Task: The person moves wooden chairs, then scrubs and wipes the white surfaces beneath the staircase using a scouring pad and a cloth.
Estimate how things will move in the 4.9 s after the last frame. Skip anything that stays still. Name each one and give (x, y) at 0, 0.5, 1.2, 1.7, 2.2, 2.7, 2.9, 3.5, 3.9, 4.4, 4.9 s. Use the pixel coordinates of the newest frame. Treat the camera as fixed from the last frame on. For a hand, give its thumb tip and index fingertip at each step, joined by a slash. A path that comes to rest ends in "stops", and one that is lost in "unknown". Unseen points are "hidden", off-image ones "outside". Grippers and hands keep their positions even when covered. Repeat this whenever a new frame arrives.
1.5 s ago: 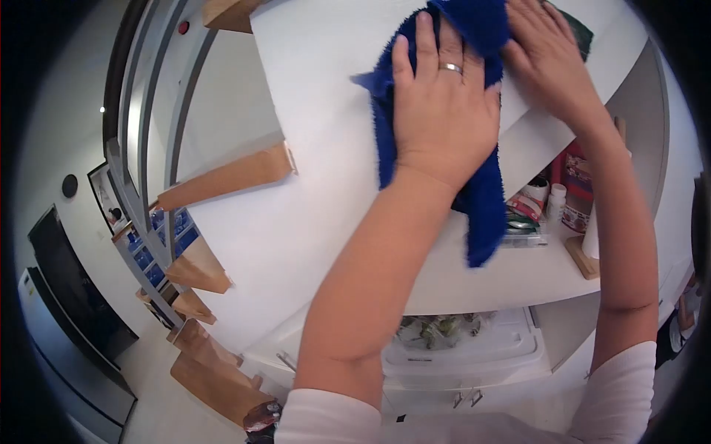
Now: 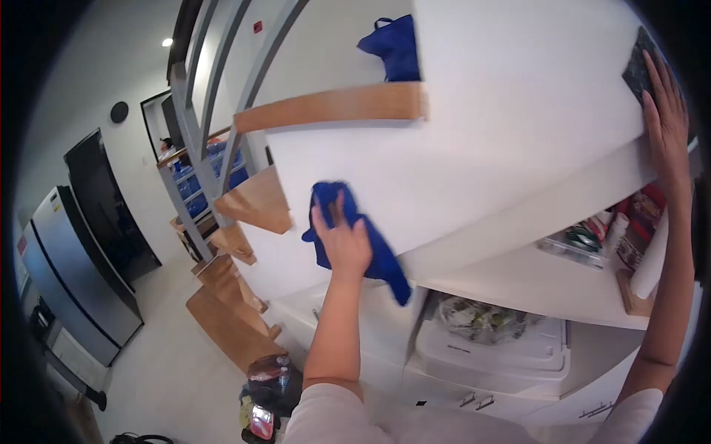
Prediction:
blue cleaning cloth: (353, 235) (311, 272) (333, 222) (465, 199) hidden (649, 107) (651, 107) (661, 111) hidden hidden hidden
dark green scouring pad: (648, 72) (380, 196) (473, 160) (659, 76) hidden hidden hidden hidden hidden hidden hidden
left hand: (363, 219)/(337, 194) (300, 253)/(285, 251) (352, 214)/(333, 182) (493, 188)/(484, 139) unknown
right hand: (649, 93)/(646, 57) (377, 226)/(352, 196) (452, 205)/(433, 163) (647, 87)/(640, 45) unknown

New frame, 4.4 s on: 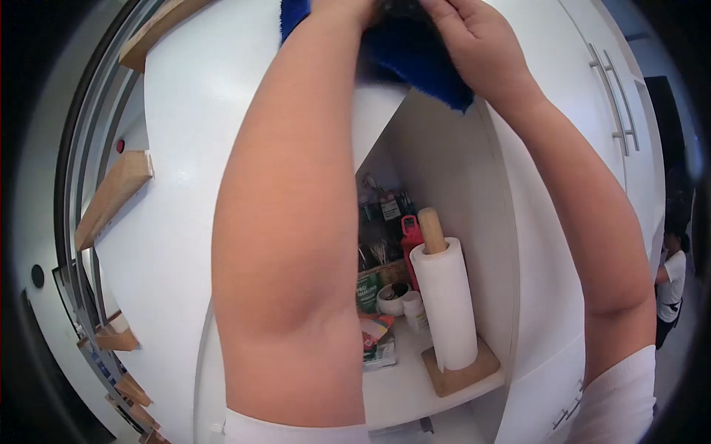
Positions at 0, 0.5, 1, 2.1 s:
blue cleaning cloth: (389, 44) (176, 105) (352, 170) (228, 401)
dark green scouring pad: (402, 9) (459, 44) (420, 30) (200, 234)
left hand: outside (166, 57)/(145, 62) (392, 136)/(389, 90) (248, 401)/(222, 377)
right hand: outside outside outside (205, 237)/(187, 204)

